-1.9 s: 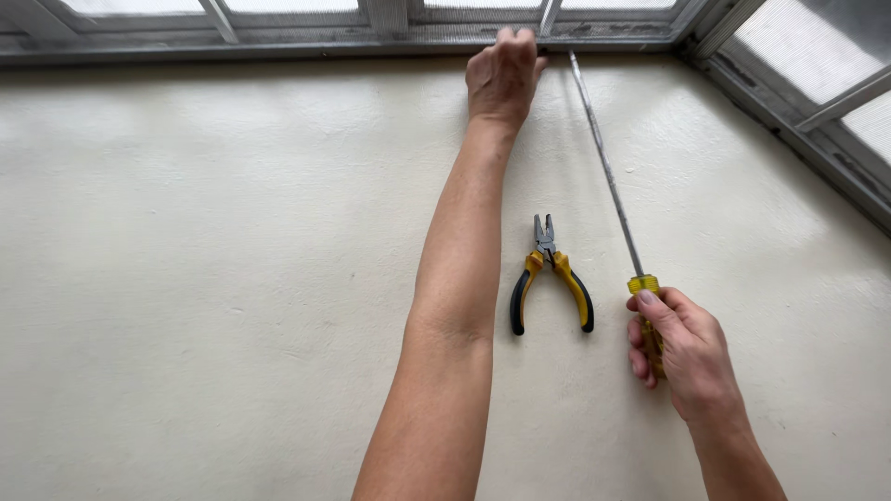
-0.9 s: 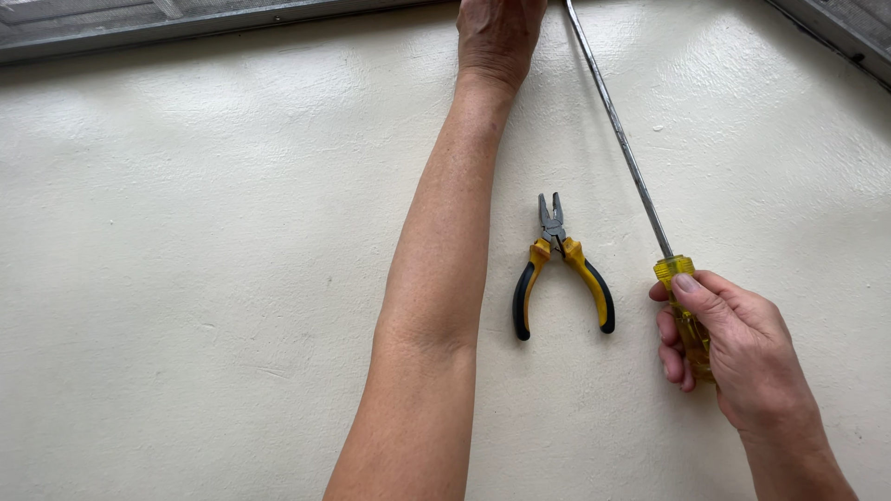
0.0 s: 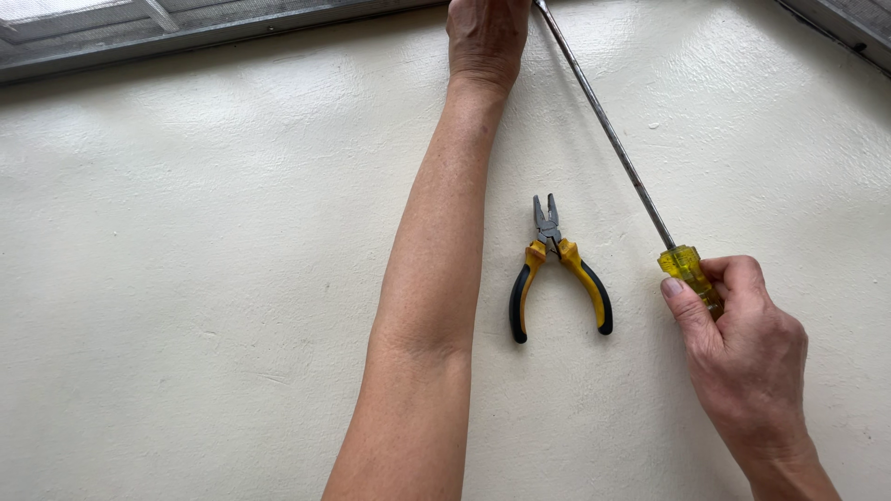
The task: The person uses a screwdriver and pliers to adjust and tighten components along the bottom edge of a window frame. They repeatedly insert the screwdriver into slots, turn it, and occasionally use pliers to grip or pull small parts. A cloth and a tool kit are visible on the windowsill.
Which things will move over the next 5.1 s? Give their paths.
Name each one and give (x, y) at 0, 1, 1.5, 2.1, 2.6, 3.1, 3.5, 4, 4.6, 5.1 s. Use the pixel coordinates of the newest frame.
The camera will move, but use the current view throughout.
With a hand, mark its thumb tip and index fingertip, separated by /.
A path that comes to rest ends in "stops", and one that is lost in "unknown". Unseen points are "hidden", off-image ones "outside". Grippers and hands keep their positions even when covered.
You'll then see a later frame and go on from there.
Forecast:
long screwdriver with yellow handle: (640, 188) (644, 188) (652, 190) (652, 190) (623, 210) (638, 225) (608, 203) (611, 209) stops
pliers with yellow and black handles: (553, 255) (553, 255) (553, 255) (553, 255) (553, 255) (473, 234) (369, 185) stops
left hand: (501, 2)/outside (498, 11)/(509, 0) (497, 17)/(505, 16) (497, 25)/(506, 23) (527, 131)/(512, 138) (473, 224)/(470, 207) (627, 230)/(592, 207) (626, 238)/(602, 209) stops
right hand: (674, 285)/(701, 278) (681, 287)/(702, 281) (690, 286)/(702, 283) (697, 276)/(697, 279) (650, 277)/(650, 293) (659, 285)/(653, 303) (646, 274)/(634, 289) (650, 281)/(636, 291) stops

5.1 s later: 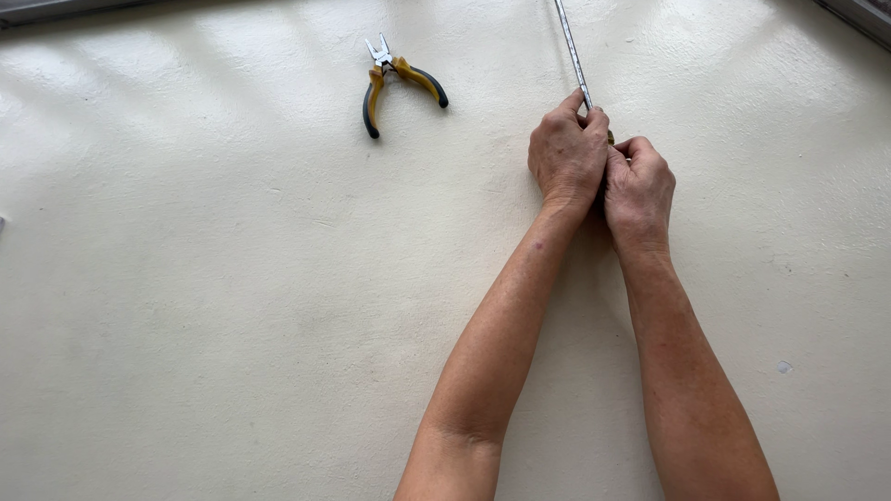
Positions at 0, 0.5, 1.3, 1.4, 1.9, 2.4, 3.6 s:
long screwdriver with yellow handle: (585, 92) (588, 95) (586, 87) (586, 85) (582, 83) (631, 74) (608, 78)
left hand: (597, 115)/(581, 99) (598, 114)/(582, 97) (598, 113)/(582, 95) (597, 114)/(582, 96) (593, 101)/(585, 102) outside outside
right hand: (611, 146)/(604, 161) (613, 143)/(606, 159) (610, 145)/(607, 160) (609, 144)/(607, 158) (613, 139)/(608, 159) (638, 141)/(627, 146) (624, 150)/(614, 145)

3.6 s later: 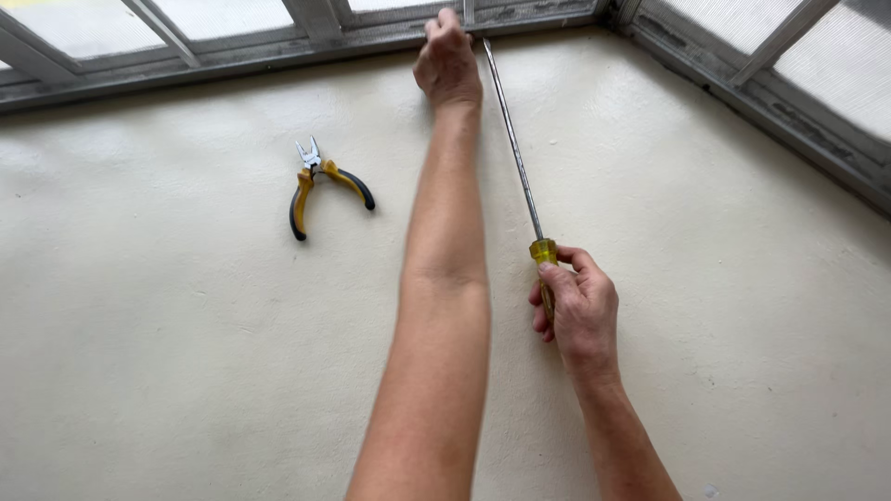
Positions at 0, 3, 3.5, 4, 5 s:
long screwdriver with yellow handle: (528, 192) (525, 193) (526, 195) (530, 191) (531, 217)
right hand: (547, 266)/(541, 255) (539, 267)/(559, 247) (539, 269)/(559, 248) (546, 268)/(564, 248) (569, 264)/(546, 266)

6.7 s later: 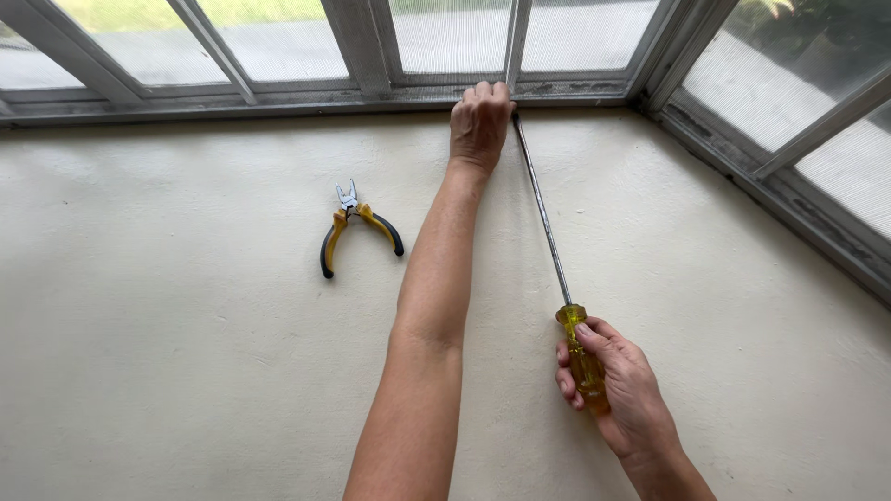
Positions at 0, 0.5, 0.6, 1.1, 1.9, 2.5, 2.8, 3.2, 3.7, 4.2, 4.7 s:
long screwdriver with yellow handle: (555, 260) (557, 261) (558, 259) (554, 262) (554, 264) (552, 265) (553, 263) (566, 277) (565, 271) stops
left hand: (512, 101)/(497, 102) (500, 96)/(495, 97) (501, 99)/(492, 95) (505, 102)/(497, 92) (495, 97)/(498, 90) (498, 100)/(496, 102) (492, 98)/(496, 107) (530, 175)/(526, 183) (569, 247)/(566, 235) (566, 258)/(549, 231) (562, 259)/(547, 234)
right hand: (586, 325)/(566, 322) (582, 324)/(564, 319) (583, 325)/(566, 318) (574, 330)/(566, 314) (572, 335)/(570, 315) (571, 335)/(572, 316) (571, 333)/(572, 313) (582, 335)/(574, 326) (590, 341)/(590, 338) (593, 339)/(584, 340) (587, 337)/(579, 338)

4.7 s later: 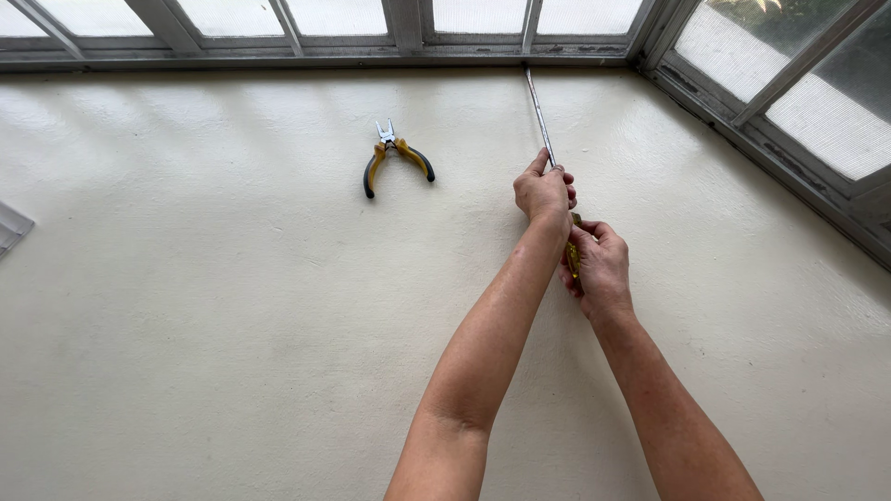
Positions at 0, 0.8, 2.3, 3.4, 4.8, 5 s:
left hand: (558, 171)/(547, 153) (558, 173)/(547, 154) (560, 172)/(547, 153) (562, 171)/(550, 153) (549, 145)/(546, 136) (551, 147)/(549, 139)
right hand: (575, 224)/(569, 230) (572, 226)/(568, 230) (575, 224)/(571, 228) (578, 225)/(573, 227) (562, 222)/(575, 217) (566, 224)/(583, 211)

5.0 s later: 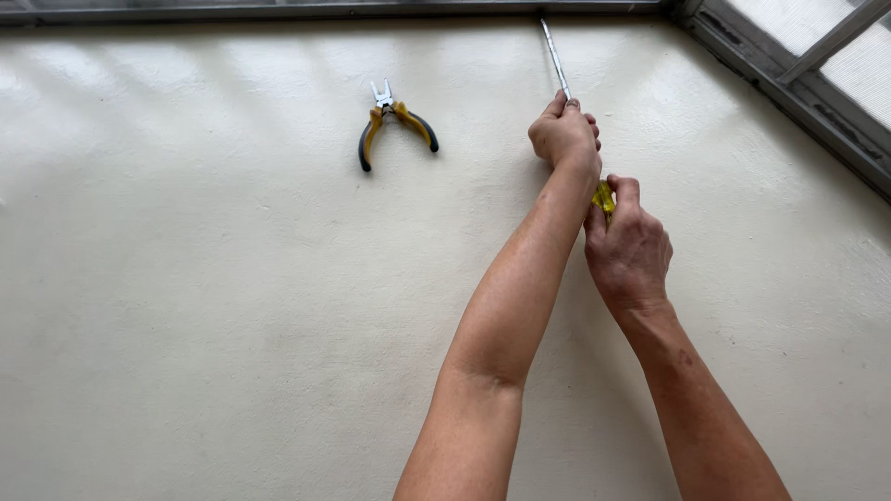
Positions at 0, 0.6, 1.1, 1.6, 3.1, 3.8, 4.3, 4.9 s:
long screwdriver with yellow handle: (585, 146) (634, 110) (658, 97) (661, 104) (558, 117) stops
pliers with yellow and black handles: (388, 114) (388, 114) (388, 114) (388, 114) outside outside outside outside
left hand: (578, 105)/(574, 96) outside outside outside (524, 14)/(517, 23) (518, 7)/(513, 13) (518, 16)/(517, 22) outside
right hand: (596, 199)/(615, 182) (631, 189)/(653, 199) (655, 186)/(665, 197) (646, 199)/(672, 209) outside/(548, 1) outside outside outside

